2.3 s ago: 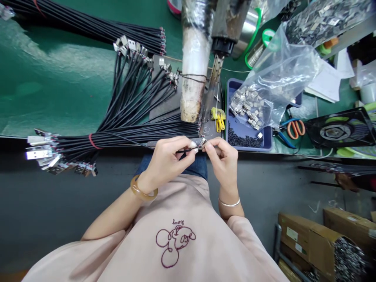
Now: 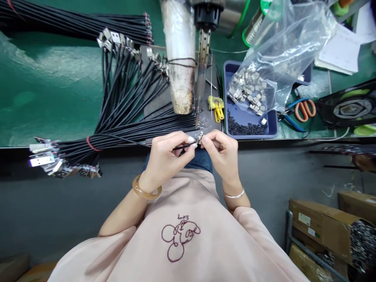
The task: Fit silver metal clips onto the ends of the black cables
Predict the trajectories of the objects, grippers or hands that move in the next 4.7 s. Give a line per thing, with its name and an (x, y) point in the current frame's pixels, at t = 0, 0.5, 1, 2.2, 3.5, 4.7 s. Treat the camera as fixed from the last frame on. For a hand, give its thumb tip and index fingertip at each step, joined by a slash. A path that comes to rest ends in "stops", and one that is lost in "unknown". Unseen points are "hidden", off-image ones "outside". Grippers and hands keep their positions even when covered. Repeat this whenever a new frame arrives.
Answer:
black USB cable: (122, 139) (118, 137) (115, 138) (114, 135) hidden hidden
thin solder wire: (211, 100) (211, 100) (213, 115) (207, 110) hidden (208, 115)
left hand: (191, 144)/(190, 151) (191, 144)/(190, 151) (191, 141)/(193, 145) (191, 134)/(194, 136) (182, 133)/(185, 138) (196, 144)/(197, 150)
right hand: (203, 136)/(202, 146) (200, 138)/(201, 147) (219, 140)/(219, 136) (202, 136)/(202, 138) (267, 125)/(264, 127) (218, 139)/(217, 141)

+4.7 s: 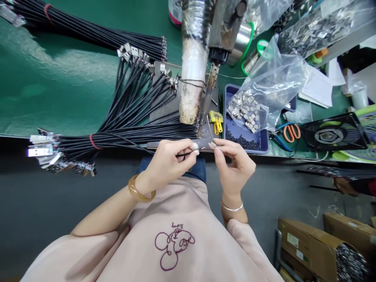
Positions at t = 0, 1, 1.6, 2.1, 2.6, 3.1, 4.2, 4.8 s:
silver metal clip: (212, 145) (199, 146) (209, 141) (203, 144) (200, 140) (201, 136) stops
left hand: (196, 152)/(196, 157) (193, 153)/(193, 157) (195, 151)/(196, 155) (194, 147)/(193, 148) (193, 143)/(195, 147) (193, 139)/(193, 145) stops
right hand: (216, 150)/(215, 151) (203, 149)/(201, 149) (220, 147)/(215, 146) (208, 151)/(208, 150) (204, 149)/(204, 150) (200, 148)/(198, 151) (203, 144)/(201, 147) (203, 145)/(201, 148)

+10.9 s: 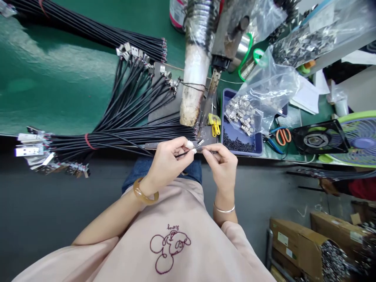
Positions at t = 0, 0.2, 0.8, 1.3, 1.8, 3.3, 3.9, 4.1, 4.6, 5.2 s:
silver metal clip: (200, 143) (201, 145) (202, 152) (201, 148) (200, 142) hidden hidden hidden hidden hidden
silver metal clip: hidden hidden hidden hidden hidden hidden hidden (232, 137) (197, 146) (196, 145)
thin solder wire: hidden hidden hidden (216, 131) (212, 129) hidden (227, 94) (225, 99) (220, 111) (213, 130)
left hand: (193, 151)/(191, 154) (194, 153)/(191, 157) (195, 156)/(195, 160) (194, 151)/(193, 155) (192, 144)/(193, 150) (181, 139)/(183, 142) (187, 153)/(191, 155) (190, 155)/(195, 157) (194, 150)/(194, 154) (193, 150)/(192, 156)
right hand: (205, 151)/(203, 153) (204, 147)/(200, 154) (203, 149)/(202, 153) (227, 153)/(230, 145) (204, 147)/(205, 149) (239, 130)/(240, 132) (235, 133)/(235, 138) (229, 138)/(234, 144) (200, 149)/(198, 151) (200, 153)/(197, 152)

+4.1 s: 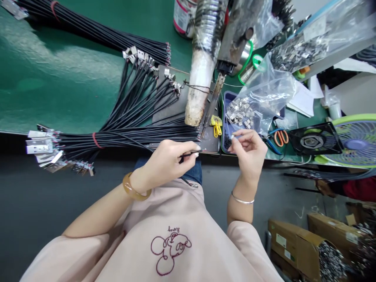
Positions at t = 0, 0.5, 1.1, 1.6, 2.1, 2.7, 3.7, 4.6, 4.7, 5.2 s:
black USB cable: (125, 137) (129, 138) (129, 138) (127, 138) (126, 138) (131, 136) (128, 137) (133, 135) stops
silver metal clip: (233, 137) (201, 145) (200, 144) (203, 147) (204, 141) (205, 136) (203, 139) stops
thin solder wire: (227, 101) (222, 112) (216, 130) (216, 132) hidden hidden hidden hidden hidden hidden
left hand: (194, 154)/(198, 156) (198, 149)/(197, 153) (197, 149)/(196, 154) (197, 147)/(196, 152) (197, 146)/(197, 151) (197, 141)/(198, 145) (195, 142)/(199, 147) (197, 141)/(200, 144) (197, 141)/(199, 145) (197, 143)/(200, 149)
right hand: (231, 138)/(235, 144) (203, 149)/(201, 150) (203, 152)/(200, 151) (206, 154)/(207, 154) (207, 149)/(207, 150) (203, 147)/(202, 150) (205, 145)/(203, 149) (205, 144)/(204, 148) (206, 146)/(204, 150) (205, 148)/(204, 150)

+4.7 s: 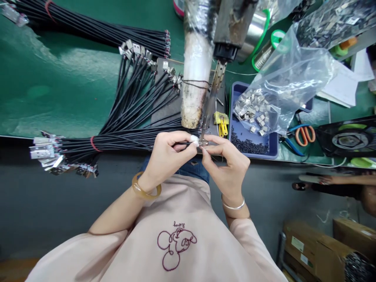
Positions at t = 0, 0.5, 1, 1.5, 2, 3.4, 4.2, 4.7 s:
left hand: (196, 145)/(199, 149) (197, 147)/(201, 152) (195, 146)/(202, 149) (197, 150)/(197, 149) (196, 148)/(197, 148) (196, 148)/(197, 149) (194, 146)/(199, 149) (196, 150)/(195, 157)
right hand: (206, 150)/(204, 155) (206, 152)/(204, 155) (208, 152)/(204, 157) (206, 152)/(203, 157) (202, 148)/(202, 154) (205, 154)/(203, 158) (205, 152)/(202, 157) (218, 158)/(218, 156)

